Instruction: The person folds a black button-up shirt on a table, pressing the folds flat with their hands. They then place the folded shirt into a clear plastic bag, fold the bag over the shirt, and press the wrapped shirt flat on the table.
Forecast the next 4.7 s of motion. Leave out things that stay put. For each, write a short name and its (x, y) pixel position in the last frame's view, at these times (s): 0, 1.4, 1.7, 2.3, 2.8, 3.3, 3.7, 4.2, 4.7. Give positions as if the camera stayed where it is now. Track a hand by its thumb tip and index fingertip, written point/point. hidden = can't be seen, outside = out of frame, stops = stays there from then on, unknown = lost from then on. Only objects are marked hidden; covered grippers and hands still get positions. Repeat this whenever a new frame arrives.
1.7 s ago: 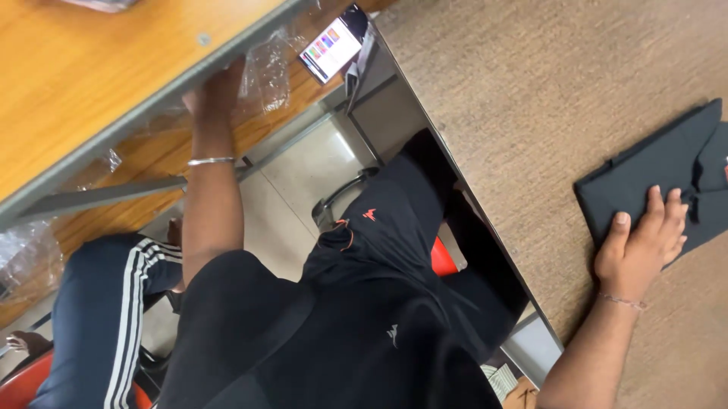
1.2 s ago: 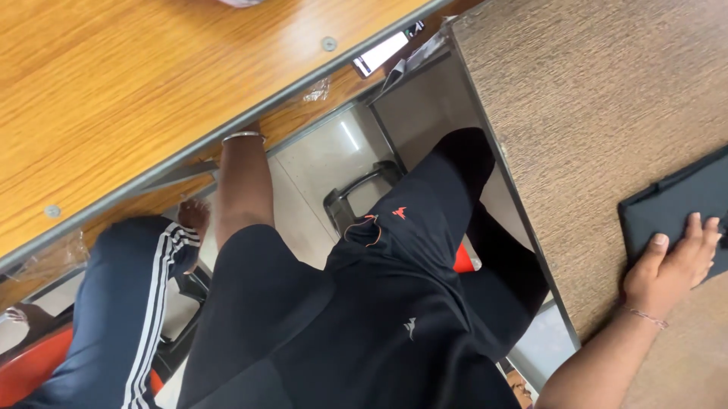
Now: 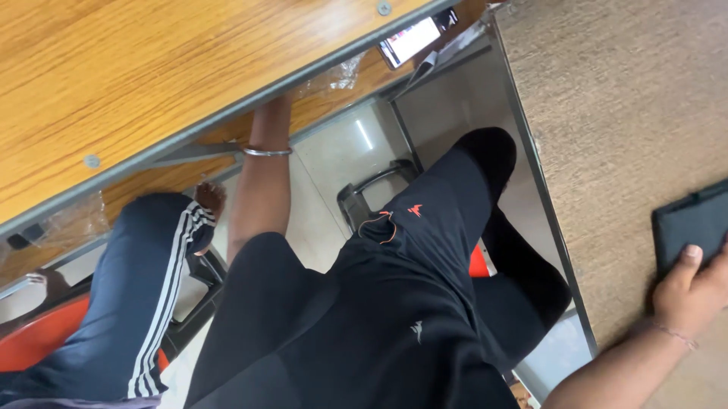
clear plastic bag: hidden (646, 197) (709, 280) (684, 261) (690, 258) (693, 286) (673, 372) (649, 373) (630, 335)
left hand: (321, 57)/(317, 45) (517, 134)/(549, 67) (398, 38)/(397, 1) (430, 57)/(420, 8) (426, 67)/(425, 11) (442, 132)/(438, 102) (506, 240)/(505, 230) (550, 162)/(581, 161) (591, 175)/(604, 144)
right hand: (689, 250)/(725, 237) (698, 267)/outside (721, 334)/(726, 336) (657, 308)/(690, 307) (663, 307)/(694, 307) (677, 325)/(711, 333) outside outside outside

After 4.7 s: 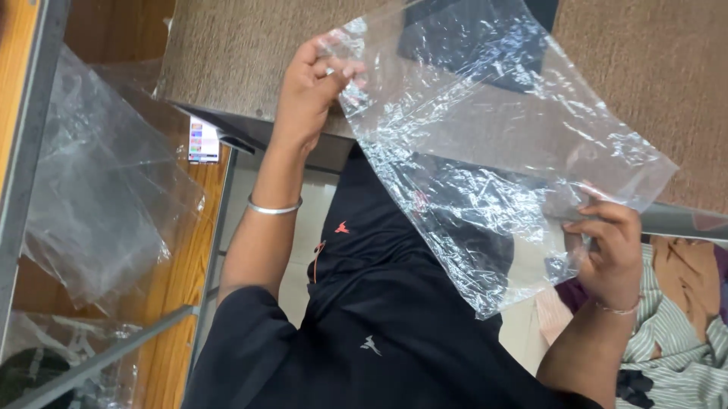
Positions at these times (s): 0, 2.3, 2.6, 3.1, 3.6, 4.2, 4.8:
black button-up shirt: (480, 36) (480, 36) (480, 36) (480, 36) (499, 25) (583, 40) (631, 48)
clear plastic bag: (495, 148) outside (414, 12) (403, 13) (366, 1) (358, 1) outside
left hand: (348, 69)/(338, 36) outside (341, 61)/(337, 58) (317, 88)/(321, 77) (296, 114)/(277, 83) (287, 117)/(274, 92) (536, 37)/(530, 19)
right hand: (565, 229)/(575, 228) (576, 174)/(585, 157) (581, 150)/(594, 140) (560, 62)/(573, 86) outside/(579, 3) (645, 15)/(649, 21) (688, 38)/(706, 44)

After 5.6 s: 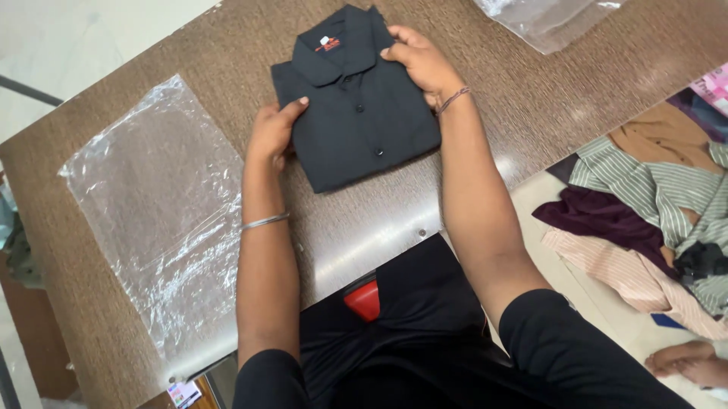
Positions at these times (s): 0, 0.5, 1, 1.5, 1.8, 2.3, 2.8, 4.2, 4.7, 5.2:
black button-up shirt: (355, 100) (338, 90) (350, 90) (373, 78) (356, 80) (333, 82) (296, 95) (317, 118) stops
left hand: (304, 99)/(310, 97) (265, 104)/(284, 84) (271, 98)/(292, 78) (285, 96)/(288, 71) (291, 100)/(282, 75) (307, 103)/(282, 78) (313, 103)/(283, 79) (317, 103)/(289, 63) (315, 102)/(290, 60) (315, 105)/(292, 66)
right hand: (385, 53)/(375, 35) (371, 52)/(355, 19) (385, 30)/(339, 37) (416, 26)/(364, 13) (401, 32)/(369, 9) (397, 31)/(362, 20) (380, 47)/(365, 13) (322, 118)/(334, 35) (324, 112)/(336, 36) (312, 114)/(320, 43)

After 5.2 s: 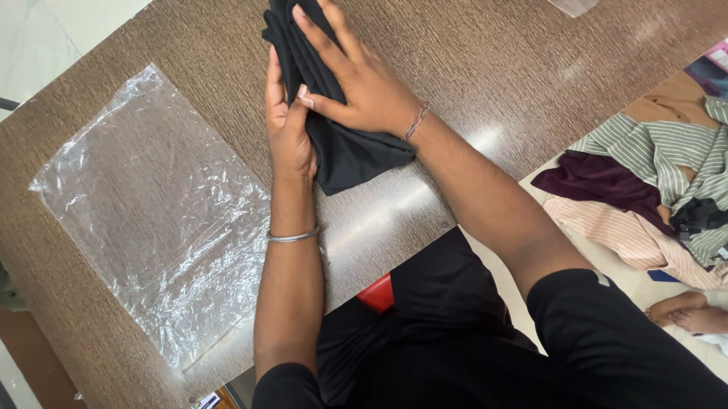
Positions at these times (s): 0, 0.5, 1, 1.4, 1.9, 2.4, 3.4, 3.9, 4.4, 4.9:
black button-up shirt: (330, 114) (335, 117) (325, 118) (329, 128) (344, 150) (351, 157) (306, 94) (302, 92) (300, 92) (291, 83)
left hand: (307, 90)/(276, 45) (269, 92)/(285, 47) (283, 89)/(293, 67) (292, 81)/(244, 61) (284, 103)/(248, 53) (292, 103)/(288, 102) (213, 88)/(228, 119) (207, 93)/(228, 120) (201, 94)/(226, 122) (188, 98)/(221, 126)
right hand: (305, 101)/(309, 17) (297, 113)/(306, 20) (304, 105)/(317, 13) (310, 111)/(303, 36) (325, 136)/(287, 75) (329, 138)/(291, 107) (346, 78)/(335, 18) (350, 74)/(333, 43) (366, 74)/(345, 47) (377, 75)/(338, 9)

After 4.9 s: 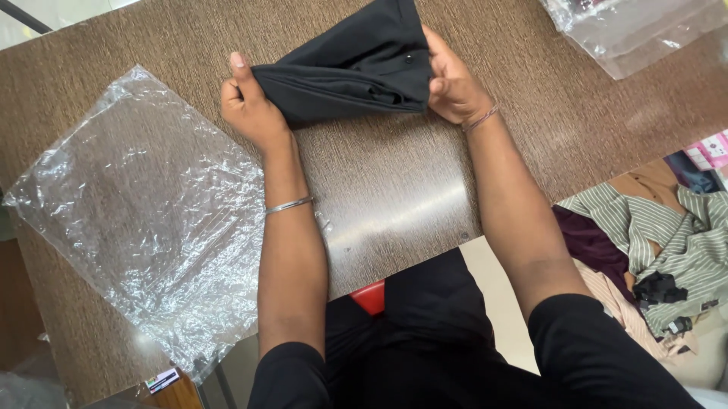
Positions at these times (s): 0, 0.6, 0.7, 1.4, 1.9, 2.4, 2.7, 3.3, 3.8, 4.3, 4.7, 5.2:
black button-up shirt: (344, 74) (343, 71) (340, 71) (341, 62) (342, 63) (348, 71) (350, 61) (322, 38) (283, 43) (338, 42) (350, 38) (359, 34)
left hand: (235, 60)/(256, 96) (236, 61)/(254, 99) (235, 60)/(254, 99) (238, 59)/(255, 98) (240, 57)/(257, 94) (258, 56)/(269, 93) (256, 57)/(248, 68) (349, 69)/(320, 35) (287, 54)/(296, 35) (339, 61)/(346, 43) (319, 66)/(333, 46) (299, 64)/(319, 43)
right hand: (438, 87)/(405, 19) (389, 91)/(410, 17) (390, 88)/(410, 20) (398, 73)/(409, 11) (408, 65)/outside (401, 53)/(410, 22) (418, 39)/(427, 27) (413, 31)/(411, 14) (389, 67)/(382, 10) (379, 73)/(382, 32) (395, 50)/(398, 18) (421, 31)/outside

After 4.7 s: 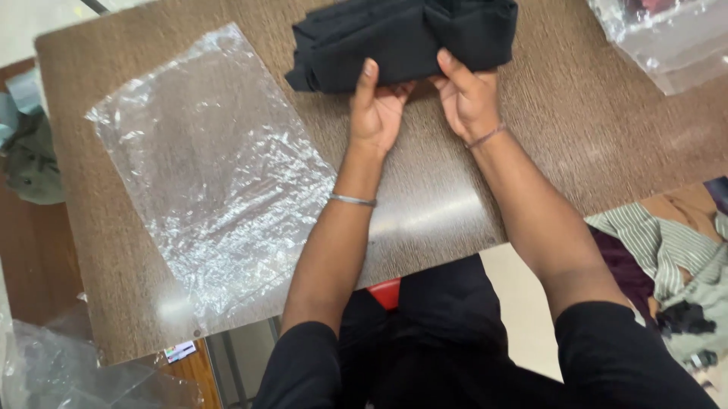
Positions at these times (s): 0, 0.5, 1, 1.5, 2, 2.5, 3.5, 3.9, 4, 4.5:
black button-up shirt: (402, 41) (410, 38) (406, 39) (394, 44) (391, 54) (407, 69) (415, 82) (412, 79) (425, 83) (490, 41)
left hand: (368, 66)/(383, 48) (350, 62)/(370, 44) (330, 58)/(354, 36) (306, 58)/(331, 31) (319, 53)/(332, 30) (347, 53)/(375, 32) (333, 50)/(377, 22) (339, 47)/(384, 18) (359, 39)/(375, 15) (443, 96)/(449, 86)
right hand: (445, 55)/(451, 24) (473, 38)/(481, 5) (481, 36)/(478, 13) (483, 44)/(483, 12) (472, 48)/outside (417, 91)/(453, 34) (436, 90)/(458, 41) (441, 92)/(447, 70) (453, 87)/(453, 71) (523, 27)/(504, 30)

